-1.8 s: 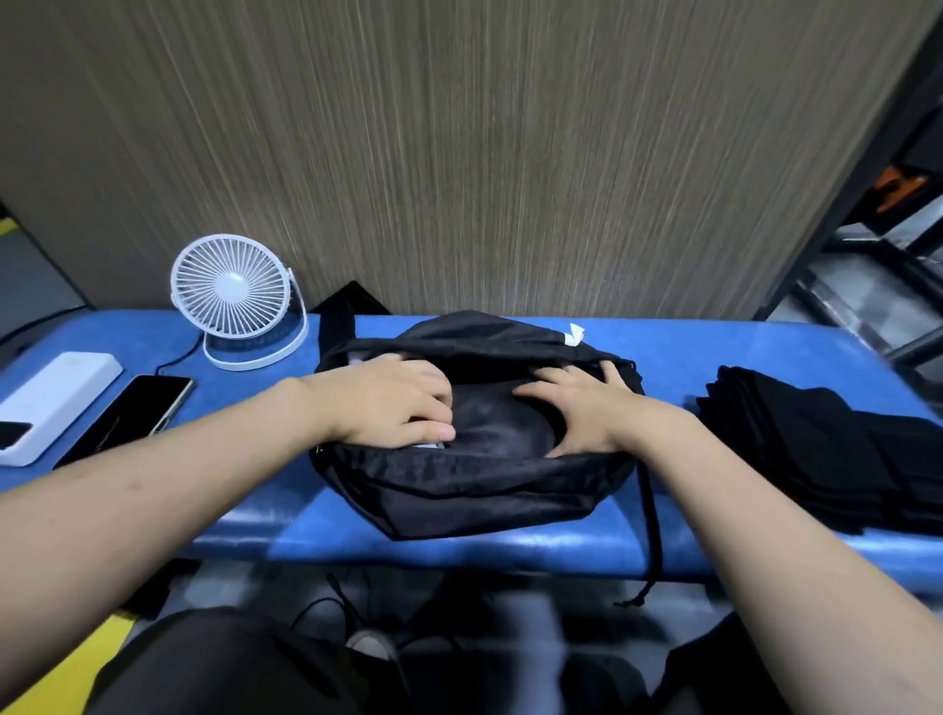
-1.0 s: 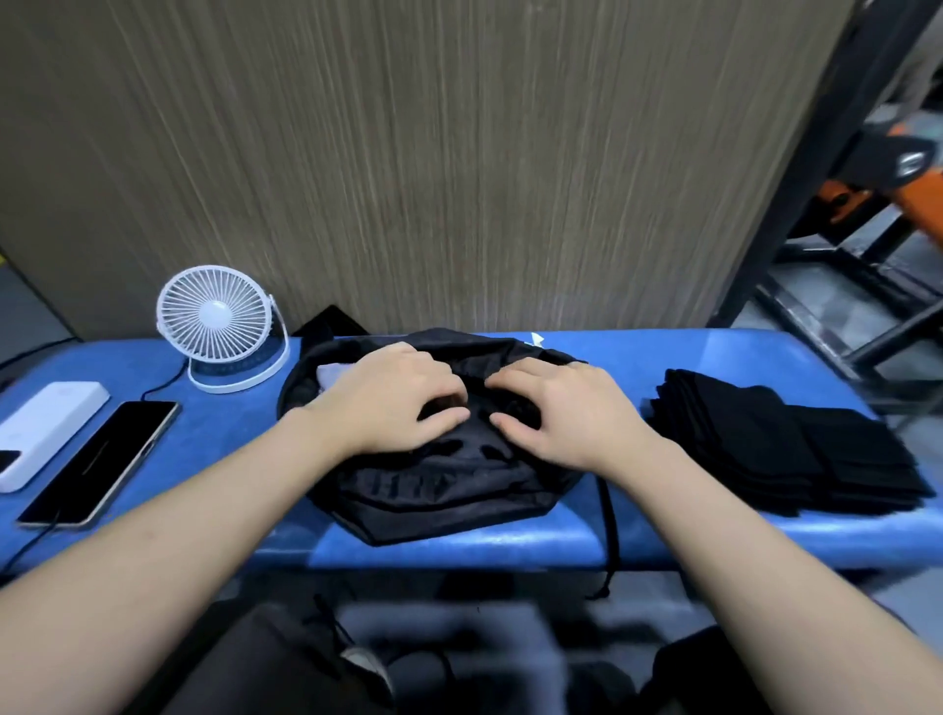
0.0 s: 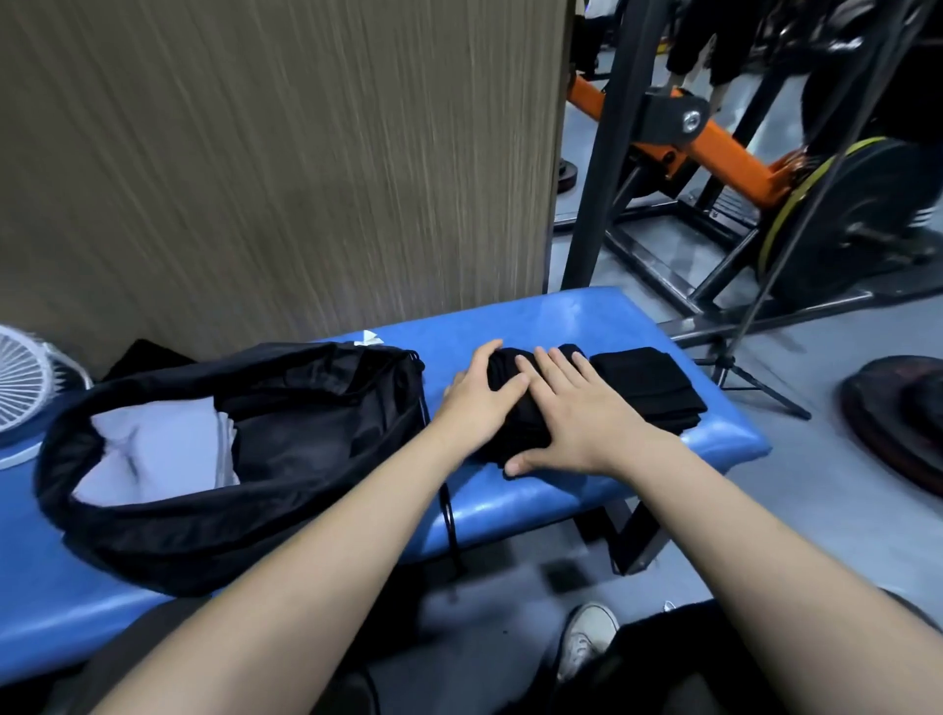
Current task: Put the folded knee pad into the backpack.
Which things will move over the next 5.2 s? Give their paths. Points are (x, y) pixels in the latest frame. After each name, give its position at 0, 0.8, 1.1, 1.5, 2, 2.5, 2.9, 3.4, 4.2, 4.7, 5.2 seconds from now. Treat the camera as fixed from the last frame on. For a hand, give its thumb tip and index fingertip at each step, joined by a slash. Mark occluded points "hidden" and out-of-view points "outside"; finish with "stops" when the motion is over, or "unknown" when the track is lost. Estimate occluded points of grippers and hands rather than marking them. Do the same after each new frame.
larger folded black knee pad: (530, 405) (515, 438) (510, 436) (516, 383) (256, 327) (279, 413) (286, 413) (285, 415) (275, 426) (293, 421) (293, 421)
left hand: (531, 373)/(506, 341) (506, 413)/(459, 359) (504, 412)/(469, 352) (491, 354)/(466, 273) (243, 289)/(233, 225) (262, 387)/(260, 347) (273, 377)/(286, 360) (292, 400)/(293, 374) (282, 427)/(284, 378) (283, 429)/(283, 379) (355, 407)/(362, 347)
right hand: (501, 463)/(523, 352) (521, 432)/(556, 371) (516, 435)/(517, 364) (517, 376)/(521, 337) (290, 324)/(295, 279) (295, 408)/(294, 377) (304, 403)/(316, 349) (298, 407)/(307, 361) (285, 446)/(300, 388) (280, 447)/(294, 384) (402, 412)/(404, 347)

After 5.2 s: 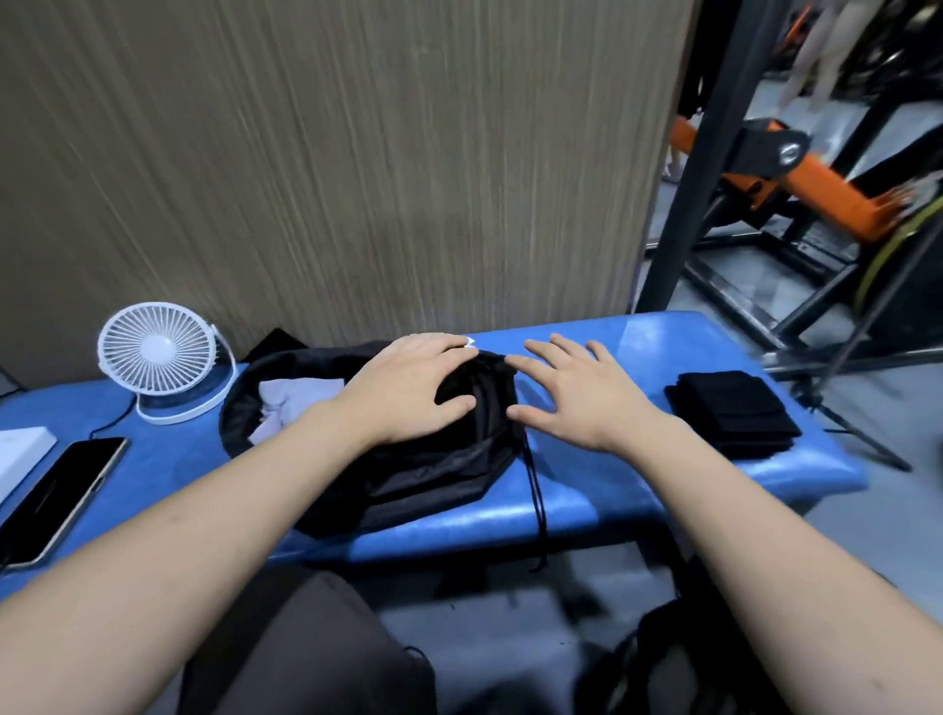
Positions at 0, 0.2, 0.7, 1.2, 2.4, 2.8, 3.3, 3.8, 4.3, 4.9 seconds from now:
smaller folded black knee pad: (732, 411) (732, 411) (712, 413) (688, 422) (502, 356) (385, 373) (361, 399) (366, 410) (370, 400) (370, 400)
left hand: (474, 395)/(475, 346) (550, 392)/(550, 337) (745, 399)/(719, 357) (710, 402)/(673, 395) (517, 348)/(517, 356) (393, 354)/(375, 367) (357, 378)/(342, 340) (355, 398)/(351, 361) (333, 369)/(336, 341) (215, 450)/(254, 427)
right hand: (509, 405)/(510, 350) (612, 401)/(614, 348) (701, 452)/(717, 362) (690, 477)/(699, 380) (503, 402)/(518, 309) (385, 418)/(388, 328) (361, 438)/(358, 353) (363, 446)/(357, 368) (418, 442)/(426, 357) (478, 488)/(478, 453)

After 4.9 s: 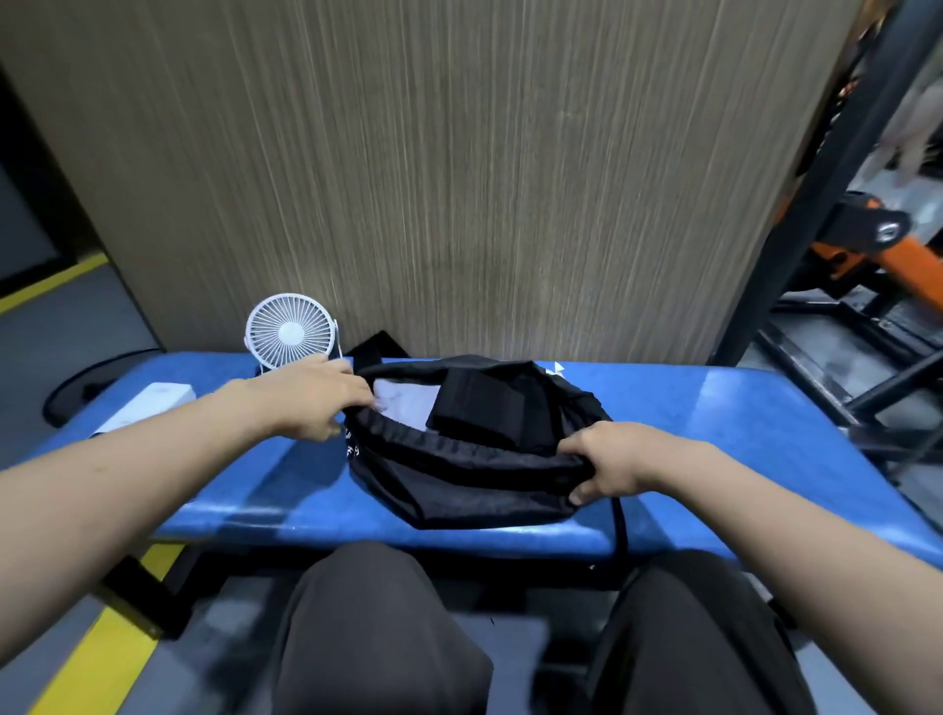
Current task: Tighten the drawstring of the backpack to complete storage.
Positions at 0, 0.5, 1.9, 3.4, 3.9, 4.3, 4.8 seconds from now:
black drawstring backpack: (474, 448) (464, 423) (456, 428) (461, 435) (450, 437) (443, 446) (451, 442)
left hand: (346, 427)/(376, 413) (330, 337)/(334, 333) (539, 475)/(517, 369) (467, 362)/(515, 353) (510, 389)/(517, 386) (540, 392)/(519, 405) (516, 381)/(487, 398)
right hand: (570, 502)/(570, 470) (575, 407)/(581, 404) (554, 427)/(538, 396) (605, 331)/(635, 337) (653, 362)/(666, 371) (555, 414)/(544, 374) (540, 370)/(551, 368)

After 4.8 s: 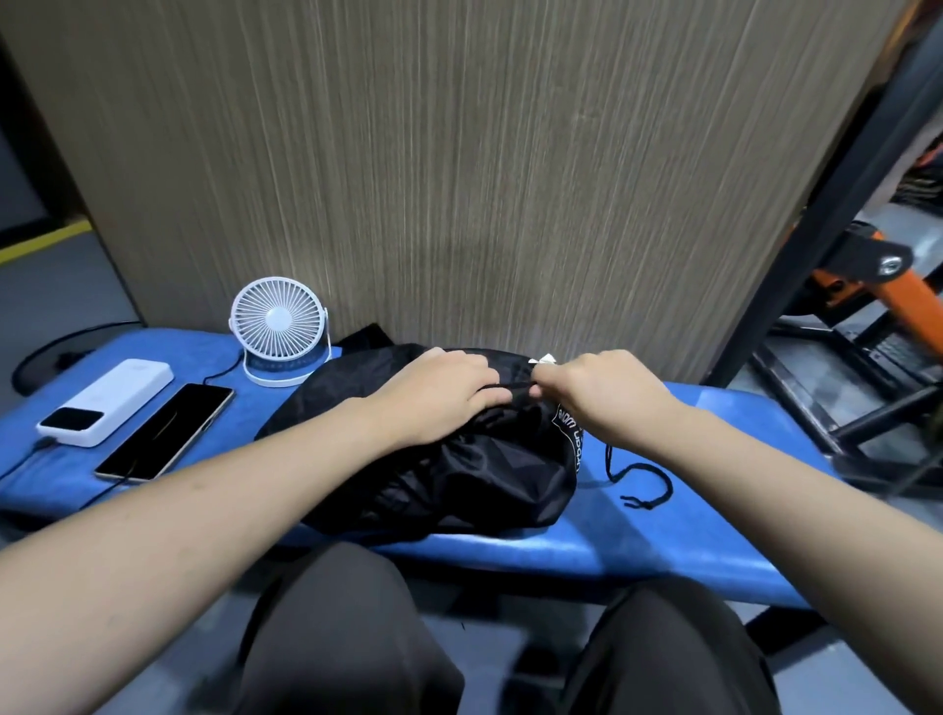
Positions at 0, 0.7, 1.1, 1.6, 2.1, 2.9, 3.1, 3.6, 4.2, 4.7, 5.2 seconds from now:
black drawstring backpack: (435, 447) (454, 440) (457, 440) (466, 443) (462, 443) (467, 440) (474, 442) (443, 439) (440, 436) (579, 405) (791, 447)
left hand: (506, 390)/(475, 404) (499, 380)/(471, 389) (502, 379)/(468, 393) (527, 377)/(500, 390) (513, 367)/(484, 378) (528, 385)/(496, 397) (529, 387)/(498, 394) (394, 485)/(412, 358) (405, 471)/(399, 396) (541, 402)/(539, 350) (755, 448)/(730, 396)
right hand: (532, 381)/(544, 379) (661, 387)/(676, 405) (640, 385)/(653, 403) (527, 409)/(530, 388) (511, 365)/(521, 384) (612, 379)/(615, 387) (560, 407)/(562, 376) (473, 502)/(472, 390) (456, 465)/(472, 400) (615, 407)/(626, 362) (820, 451)/(833, 400)

